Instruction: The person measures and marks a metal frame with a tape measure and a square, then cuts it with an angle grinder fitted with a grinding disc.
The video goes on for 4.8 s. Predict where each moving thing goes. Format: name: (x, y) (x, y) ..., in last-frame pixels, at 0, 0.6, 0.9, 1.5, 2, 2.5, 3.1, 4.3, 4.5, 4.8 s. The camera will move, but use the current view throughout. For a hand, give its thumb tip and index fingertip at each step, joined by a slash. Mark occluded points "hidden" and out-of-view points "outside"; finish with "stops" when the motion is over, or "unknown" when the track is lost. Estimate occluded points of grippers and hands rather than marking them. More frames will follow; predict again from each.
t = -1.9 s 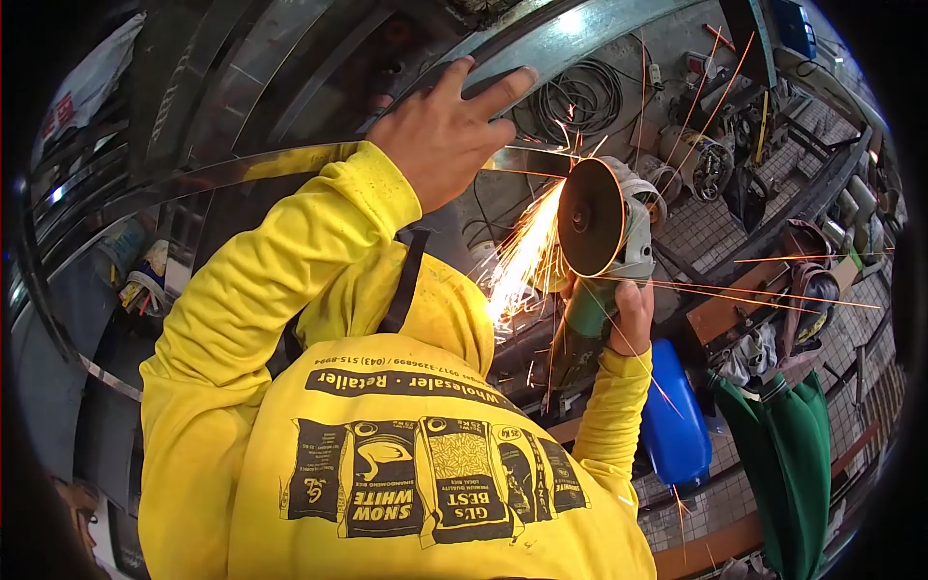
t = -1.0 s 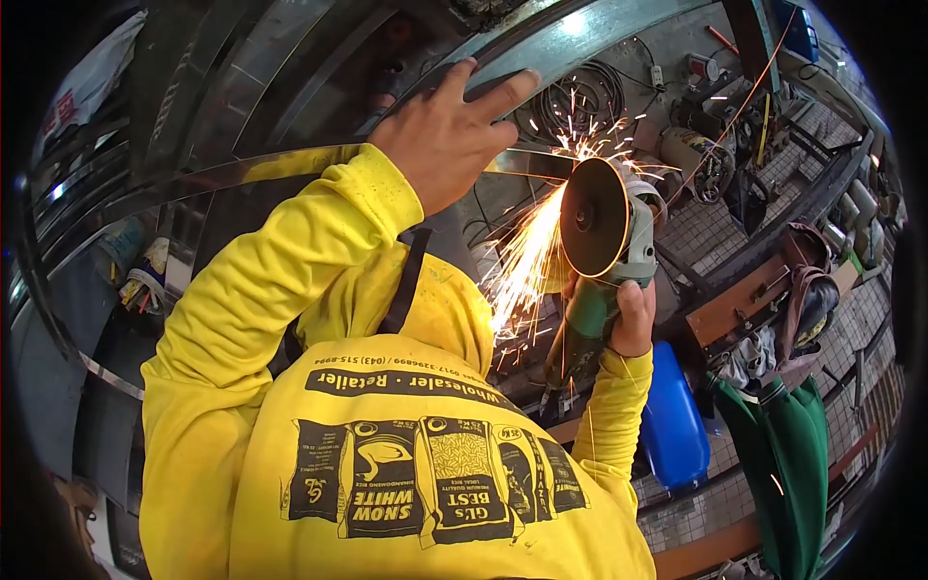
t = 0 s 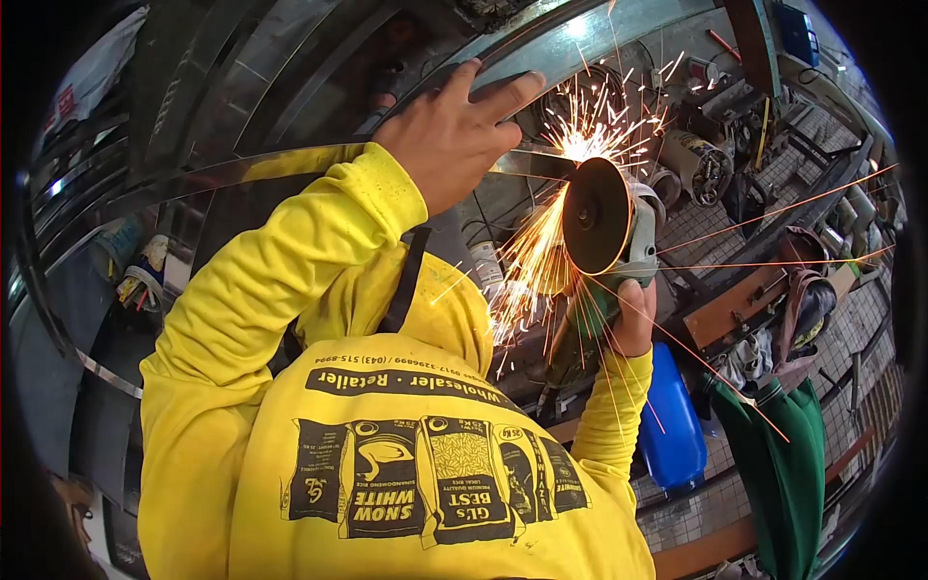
green angle grinder: (610, 262) (611, 259) (610, 258) (633, 256) (614, 298) (588, 297) (585, 290) (597, 277) stops
left hand: (477, 144)/(487, 141) (480, 143)/(486, 140) (480, 140)/(486, 138) (494, 153)/(499, 138) (481, 175)/(479, 151) (490, 186)/(478, 153) (487, 187)/(479, 154) stops
right hand: (628, 284)/(620, 231) (632, 276)/(613, 233) (630, 280)/(614, 228) (674, 278)/(625, 234) (643, 323)/(618, 265) (613, 318)/(610, 244) (607, 308)/(609, 244) (615, 301)/(615, 237) stops

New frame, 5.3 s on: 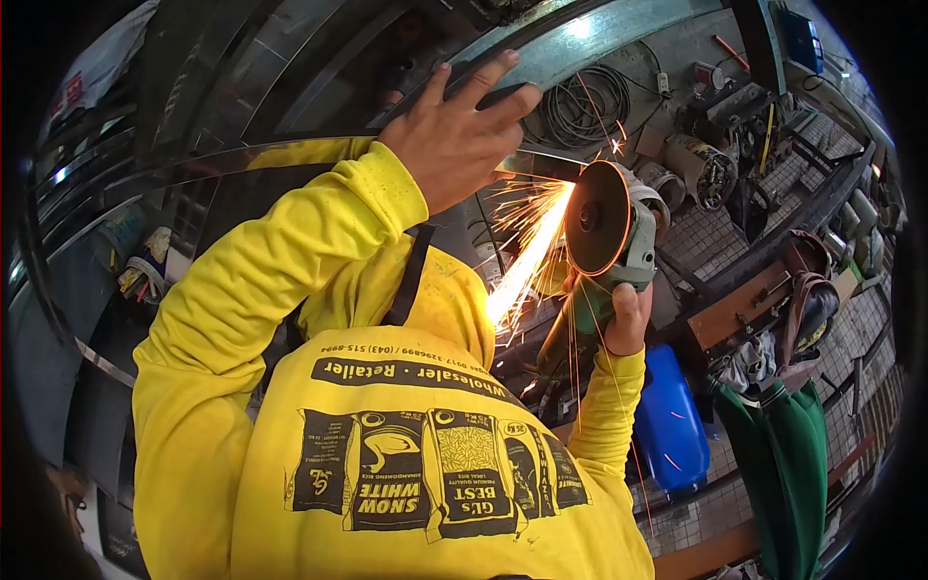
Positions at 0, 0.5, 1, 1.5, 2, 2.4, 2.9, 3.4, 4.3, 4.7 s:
green angle grinder: (608, 267) (606, 266) (609, 263) (610, 263) (608, 260) (623, 250) (626, 290) (600, 285) (596, 274) (603, 268)
shiny steel tube: (307, 151) (307, 152) (309, 152) (308, 153) (308, 154) (310, 150) (325, 105) (333, 106) (328, 106) (321, 107)
left hand: (497, 171)/(493, 138) (500, 170)/(494, 137) (500, 169)/(495, 135) (500, 168)/(498, 135) (502, 168)/(496, 135) (501, 166)/(500, 139) (502, 151)/(508, 129) (525, 167)/(509, 120) (527, 160)/(513, 117) (523, 155)/(509, 118)
right hand: (623, 289)/(619, 232) (625, 290)/(617, 228) (625, 286)/(618, 230) (628, 282)/(613, 233) (627, 287)/(618, 227) (653, 267)/(632, 221) (654, 315)/(630, 258) (625, 309)/(614, 242) (621, 296)/(619, 232) (626, 290)/(627, 231)

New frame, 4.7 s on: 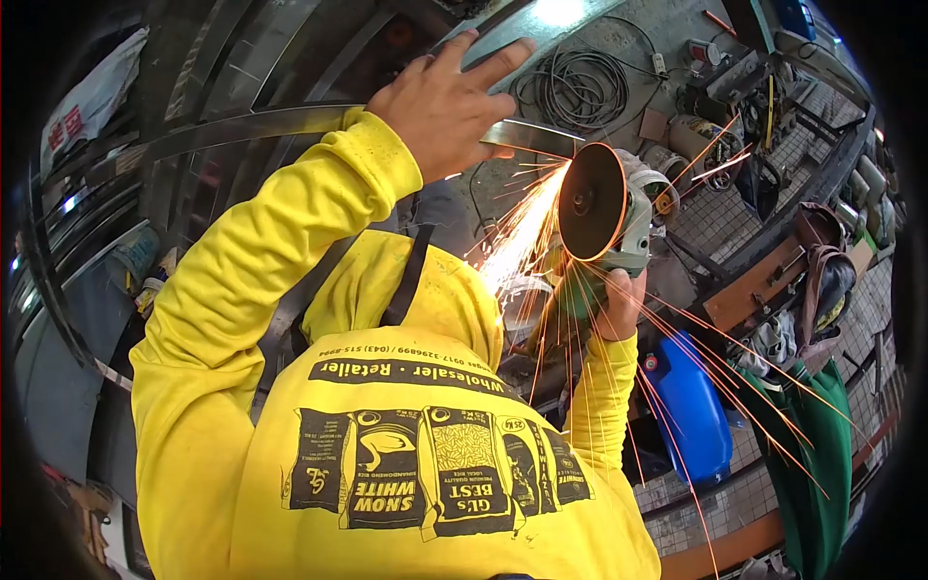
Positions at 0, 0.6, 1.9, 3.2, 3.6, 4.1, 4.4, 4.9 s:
green angle grinder: (597, 252) (605, 248) (607, 245) (601, 242) (601, 242) (610, 238) (632, 251) (593, 278)
shiny steel tube: (297, 120) (300, 122) (300, 121) (299, 123) (298, 124) (298, 123) (306, 126) (308, 137)
left hand: (502, 144)/(483, 108) (499, 144)/(483, 111) (496, 145)/(481, 114) (496, 142)/(484, 108) (499, 145)/(488, 110) (496, 144)/(487, 112) (497, 125)/(493, 112) (503, 166)/(481, 126)
right hand: (621, 273)/(623, 212) (626, 263)/(618, 216) (631, 262)/(615, 215) (626, 260)/(600, 216) (625, 259)/(599, 214) (635, 249)/(618, 210) (667, 277)/(630, 221) (619, 305)/(609, 237)

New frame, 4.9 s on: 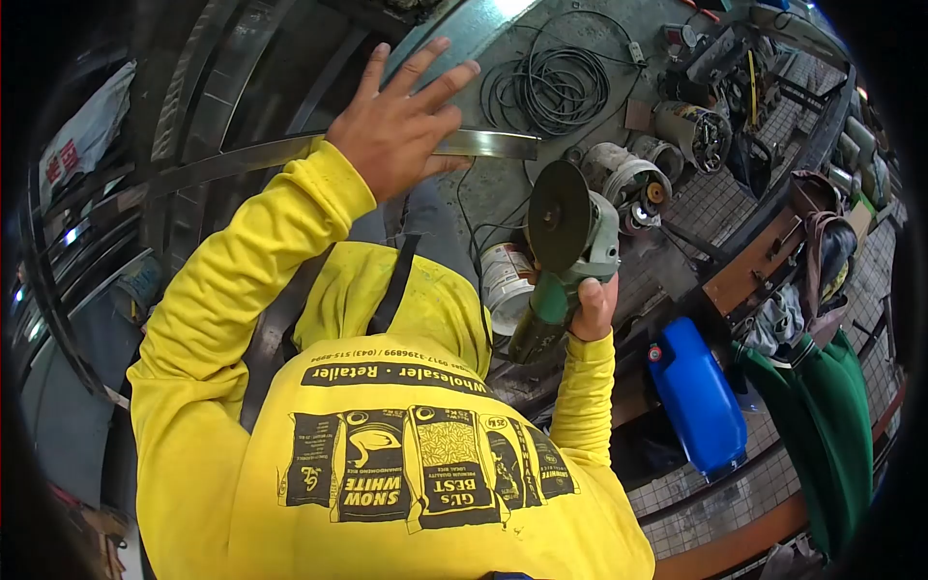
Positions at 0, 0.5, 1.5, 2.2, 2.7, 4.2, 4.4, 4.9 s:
green angle grinder: (568, 262) (560, 253) (563, 250) (566, 244) (576, 241) (572, 236) stops
right hand: (595, 285)/(583, 220) (586, 278)/(586, 206) (584, 268)/(588, 204) (581, 266)/(580, 202) (591, 255)/(594, 206) (589, 251)/(585, 196) (588, 254)/(575, 203) (586, 249)/(573, 201)

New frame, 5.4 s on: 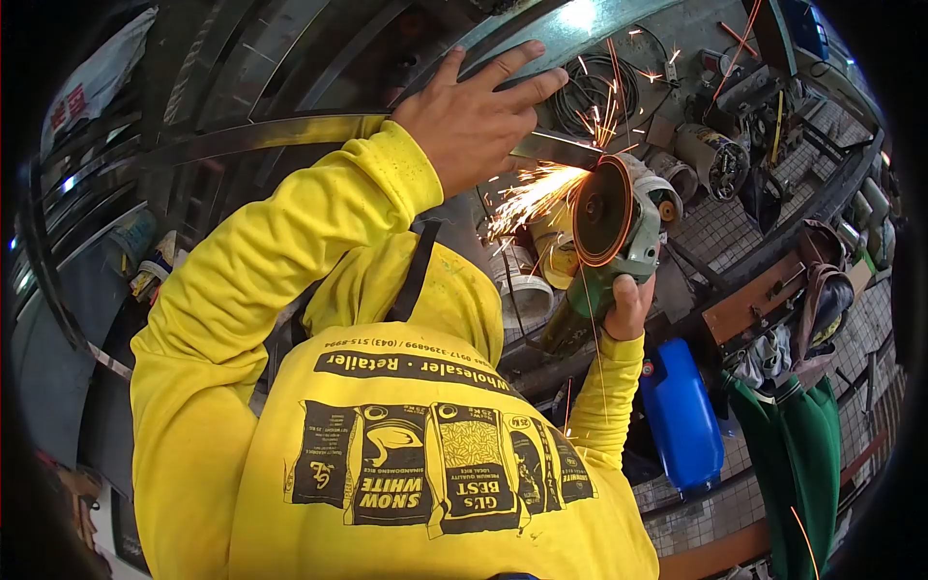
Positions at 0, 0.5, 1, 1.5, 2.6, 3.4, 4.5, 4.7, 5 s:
green angle grinder: (609, 258) (604, 256) (598, 269) (593, 268) (583, 265) (604, 274) (612, 297) (588, 306) (470, 355)
shiny steel tube: (316, 129) (319, 127) (321, 126) (325, 126) (329, 138) (321, 130) (197, 213) (91, 330) (83, 369)
left hand: (528, 165)/(500, 126) (528, 165)/(502, 126) (528, 166)/(500, 125) (525, 162)/(505, 121) (539, 172)/(507, 122) (535, 157)/(523, 114) (242, 211)/(197, 176) (82, 320)/(68, 311) (58, 370)/(60, 372)
right hand: (629, 282)/(635, 216) (622, 278)/(625, 218) (619, 286)/(619, 227) (608, 275)/(618, 222) (607, 266)/(611, 216) (608, 268)/(640, 227) (634, 311)/(608, 275) (608, 313)/(571, 276) (499, 372)/(454, 335)

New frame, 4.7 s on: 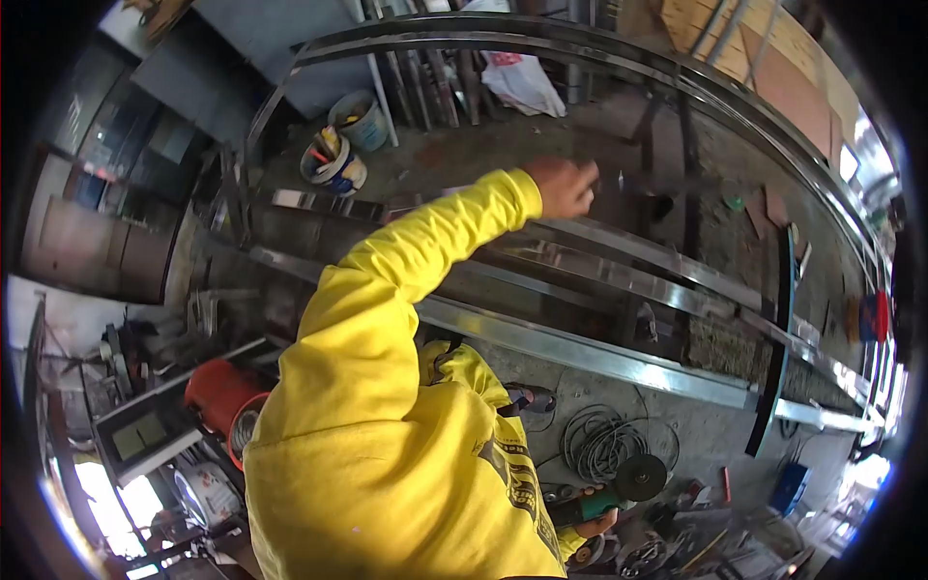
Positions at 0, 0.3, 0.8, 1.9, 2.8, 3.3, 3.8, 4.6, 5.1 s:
green angle grinder: (609, 496) (575, 456) (489, 413) (483, 386) (341, 288) (324, 282) (331, 290) (329, 292) (321, 285)
shiny steel tube: (558, 186) (392, 87) (416, 111) (372, 117) (297, 114) (330, 121) stops
left hand: (587, 195)/(581, 174) (413, 56)/(400, 54) (427, 80)/(417, 72) (381, 77)/(375, 74) (300, 83)/(296, 80) (339, 96)/(337, 91) stops
right hand: (619, 503)/(614, 476) (587, 472)/(581, 440) (498, 434)/(504, 397) (490, 407)/(486, 374) (339, 298)/(351, 273) (317, 293)/(333, 272) (322, 300)/(338, 282) (325, 300)/(338, 282) (318, 293)/(330, 274)

